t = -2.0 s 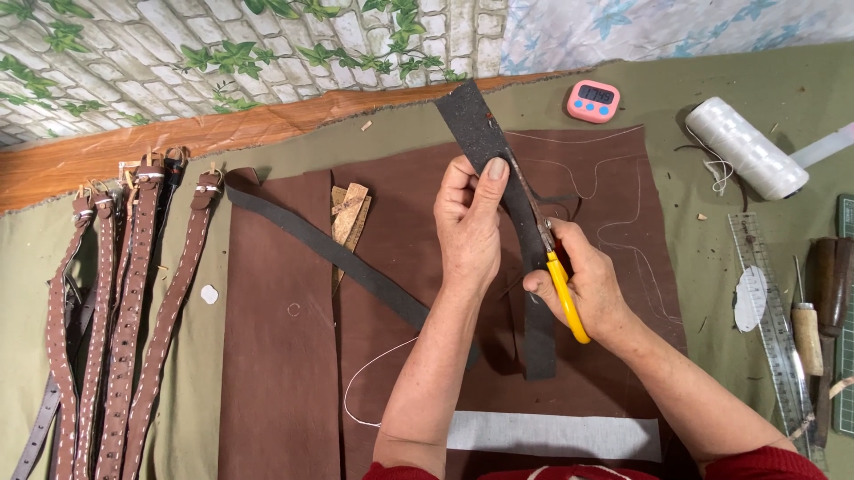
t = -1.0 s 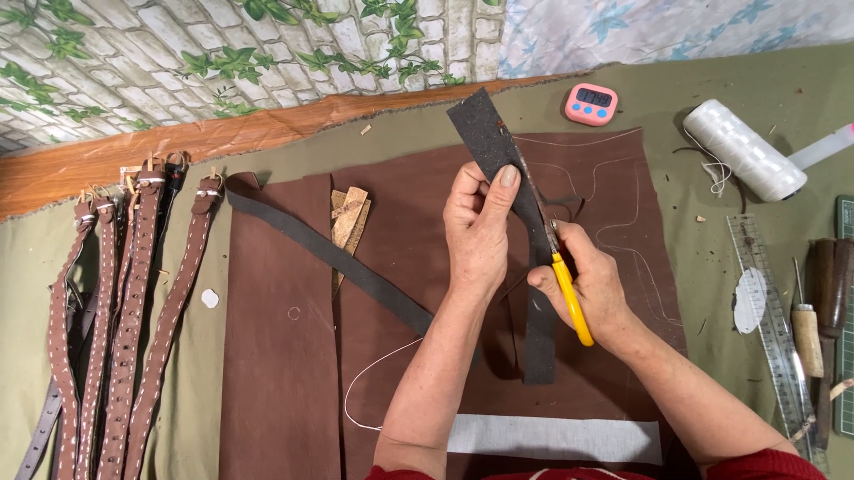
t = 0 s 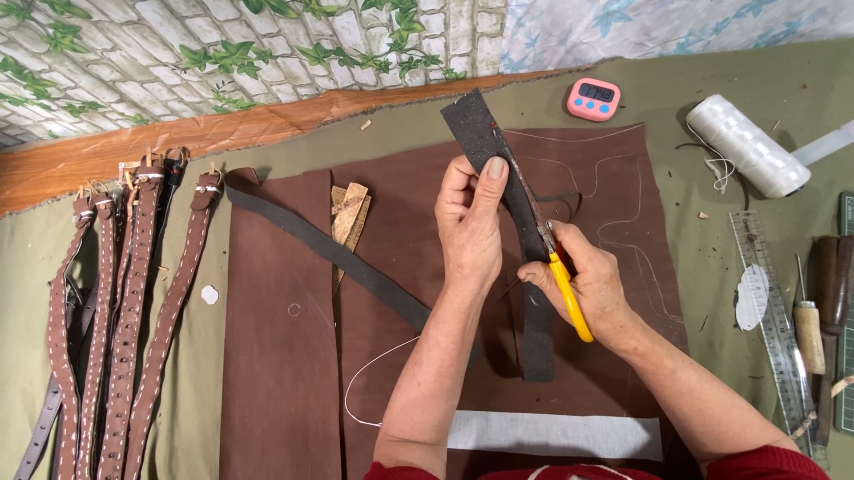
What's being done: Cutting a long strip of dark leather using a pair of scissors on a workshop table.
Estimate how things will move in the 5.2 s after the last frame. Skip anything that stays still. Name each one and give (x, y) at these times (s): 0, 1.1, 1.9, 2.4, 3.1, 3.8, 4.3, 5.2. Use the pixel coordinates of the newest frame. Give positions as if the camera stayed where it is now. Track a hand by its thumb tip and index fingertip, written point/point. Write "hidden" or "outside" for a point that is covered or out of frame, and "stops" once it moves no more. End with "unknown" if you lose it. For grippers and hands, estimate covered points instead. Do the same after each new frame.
long dark leather strip: (527, 232) (537, 234) (526, 243) (527, 244) (533, 246) (539, 247) (541, 248) (536, 257)
left hand: (496, 161)/(497, 166) (516, 166)/(517, 169) (485, 159)/(488, 164) (484, 161)/(487, 164) (501, 162)/(502, 165) (509, 163)/(510, 167) (514, 165)/(513, 169) (498, 162)/(499, 165)

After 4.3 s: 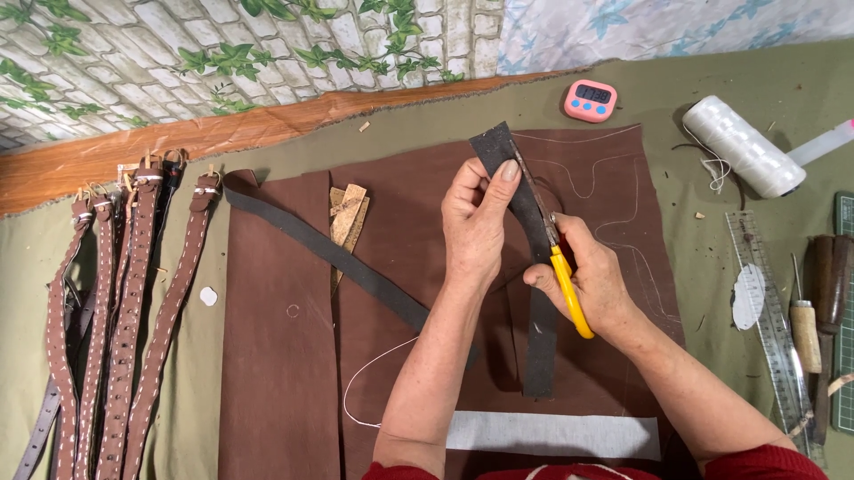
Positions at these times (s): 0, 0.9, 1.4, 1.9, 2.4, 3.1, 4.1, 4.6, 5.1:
yellow and red handled scissors: (556, 248) (549, 251) (551, 250) (556, 251) (556, 249) (551, 247) (558, 246) (560, 244) (563, 207)
long dark leather strip: (539, 248) (534, 256) (536, 254) (541, 255) (543, 256) (533, 259) (542, 276) (544, 279) (510, 276)
left hand: (512, 165)/(511, 170) (496, 162)/(497, 166) (497, 164)/(496, 166) (504, 166)/(502, 168) (513, 167)/(509, 167) (500, 160)/(501, 162) (517, 166)/(517, 168) (519, 166)/(519, 169) (472, 154)/(485, 135)
right hand: (526, 267)/(544, 231) (521, 273)/(538, 230) (522, 266)/(537, 236) (528, 263)/(541, 233) (527, 269)/(543, 231) (522, 270)/(540, 229) (530, 259)/(543, 233) (535, 256)/(546, 231) (540, 223)/(566, 189)

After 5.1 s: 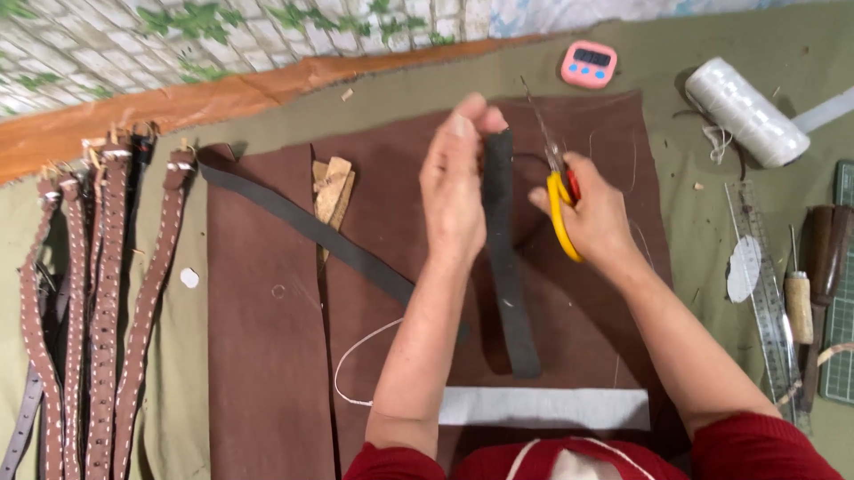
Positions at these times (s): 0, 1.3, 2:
yellow and red handled scissors: (558, 179) (571, 164) (577, 203)
long dark leather strip: (502, 253) (468, 278) (460, 292)
left hand: (460, 122)/(475, 101) (463, 235)/(453, 234) (344, 183)/(352, 138)
right hand: (533, 196)/(561, 159) (557, 170)/(575, 137) (503, 346)/(538, 347)

